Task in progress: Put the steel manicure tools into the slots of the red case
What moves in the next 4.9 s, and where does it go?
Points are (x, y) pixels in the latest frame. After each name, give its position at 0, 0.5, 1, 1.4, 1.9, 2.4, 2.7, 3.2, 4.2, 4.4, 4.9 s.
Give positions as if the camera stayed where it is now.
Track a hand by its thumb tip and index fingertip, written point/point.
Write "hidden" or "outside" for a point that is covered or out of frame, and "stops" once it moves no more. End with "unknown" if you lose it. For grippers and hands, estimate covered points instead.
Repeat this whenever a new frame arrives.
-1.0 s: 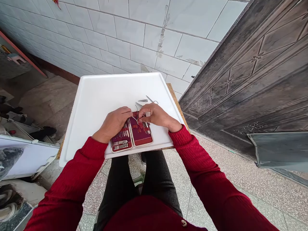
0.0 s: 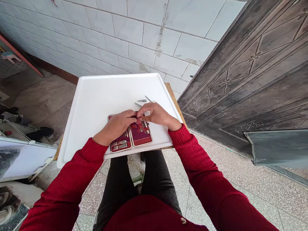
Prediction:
small pointed steel clipper: (142, 101) (142, 101) (142, 101) (142, 101) (142, 101) (142, 101) (142, 101) (142, 101) (142, 101) (140, 104) (140, 110)
left hand: (136, 121)/(141, 124) (126, 113)/(131, 114) (121, 111)/(123, 115) (121, 111)/(121, 115) (120, 110)/(121, 115) (122, 112)/(123, 117) (122, 112)/(124, 116) (122, 112)/(124, 117) (129, 115)/(130, 118) stops
right hand: (139, 119)/(138, 119) (146, 103)/(145, 105) (151, 104)/(149, 105) (152, 104)/(149, 106) (152, 103)/(150, 106) (149, 103)/(147, 105) (144, 105)/(145, 107) (145, 101)/(144, 103) (144, 103)/(144, 102) (143, 107)/(143, 107) (145, 113)/(143, 112)

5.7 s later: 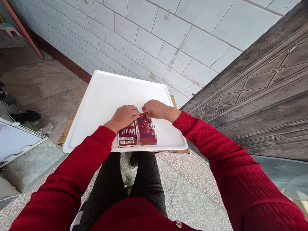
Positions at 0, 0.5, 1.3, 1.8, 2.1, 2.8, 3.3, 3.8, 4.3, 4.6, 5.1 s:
right hand: (149, 116)/(147, 116) (148, 116)/(147, 116) (149, 116)/(148, 117) (150, 116)/(150, 118) (148, 116)/(147, 118) (162, 104)/(160, 106) (155, 108)/(155, 111) (149, 111)/(150, 112) (152, 108)/(152, 111) stops

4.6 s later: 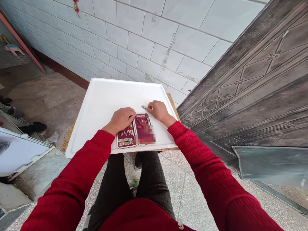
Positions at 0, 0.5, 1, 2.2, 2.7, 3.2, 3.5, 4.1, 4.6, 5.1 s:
large steel nail clipper: (146, 108) (146, 108) (145, 125) (139, 128) stops
right hand: (148, 108)/(149, 110) (148, 110)/(149, 109) (150, 130)/(151, 129) (140, 131)/(139, 129) (138, 131)/(138, 128) (139, 137)/(138, 132) (141, 136)/(139, 134) (159, 109)/(159, 108) (158, 110)/(157, 111) (159, 112)/(160, 114)

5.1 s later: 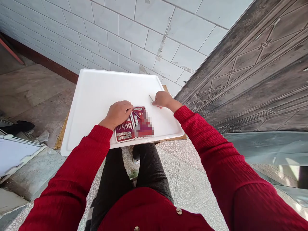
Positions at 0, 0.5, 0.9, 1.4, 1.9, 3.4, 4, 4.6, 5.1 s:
small steel scissors: (153, 100) (149, 133) (146, 133) (143, 130) (142, 129) (144, 132) stops
pair of steel nail clippers: (124, 135) (124, 135) (124, 135) (124, 135) (124, 135) (124, 135) (125, 135) (132, 134) (111, 116)
left hand: (131, 108)/(133, 112) (131, 108)/(133, 112) (131, 108)/(133, 112) (132, 108)/(133, 112) (132, 108)/(133, 112) (120, 140)/(116, 132) (122, 140)/(119, 132) (122, 139)/(120, 132) (121, 139)/(120, 135)
right hand: (155, 105)/(157, 107) (154, 139)/(157, 141) (151, 139)/(156, 141) (146, 134)/(149, 137) (143, 132)/(146, 135) (147, 134)/(145, 136) (129, 135)/(129, 134) (139, 134)/(138, 133) (118, 118)/(119, 116)

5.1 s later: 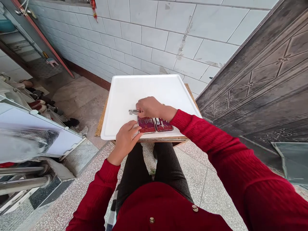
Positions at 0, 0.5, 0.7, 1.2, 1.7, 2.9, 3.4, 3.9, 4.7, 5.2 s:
red manicure case: (154, 118) (154, 119) (154, 119) (154, 119) (154, 119) (154, 122) stops
pair of steel nail clippers: (134, 112) (125, 109) stops
left hand: (141, 132)/(141, 129) (141, 132)/(141, 128) (141, 132)/(141, 128) (107, 121)/(108, 118) (106, 128)/(111, 121) (139, 135)/(141, 133) (139, 135)/(141, 133) (139, 135)/(141, 133) (139, 136)/(143, 133) (138, 136)/(143, 131)
right hand: (139, 114)/(140, 112) (131, 108)/(131, 105) (160, 103)/(159, 101) (195, 109)/(195, 110) (198, 113)/(197, 116) (144, 114)/(142, 118) (142, 115)/(144, 118) (143, 117)/(143, 120) (143, 113)/(144, 117) (143, 110)/(146, 114)

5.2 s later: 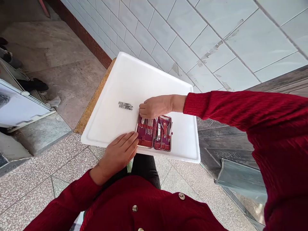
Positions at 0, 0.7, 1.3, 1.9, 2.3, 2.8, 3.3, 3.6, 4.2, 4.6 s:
bunch of slim steel manicure tools: (142, 120) (144, 114) (132, 107) (132, 104) stops
slim steel manicure pick: hidden (145, 122) (145, 122) (145, 122) (145, 122) (139, 102) (134, 104) stops
right hand: (145, 113)/(147, 118) (147, 105)/(149, 109) (131, 101)/(131, 103) (144, 114)/(151, 118) (143, 116)/(146, 119) (140, 101)/(142, 103) (140, 114)/(144, 120) (144, 117)/(145, 123) (140, 121)/(138, 118) (139, 119)/(141, 119)

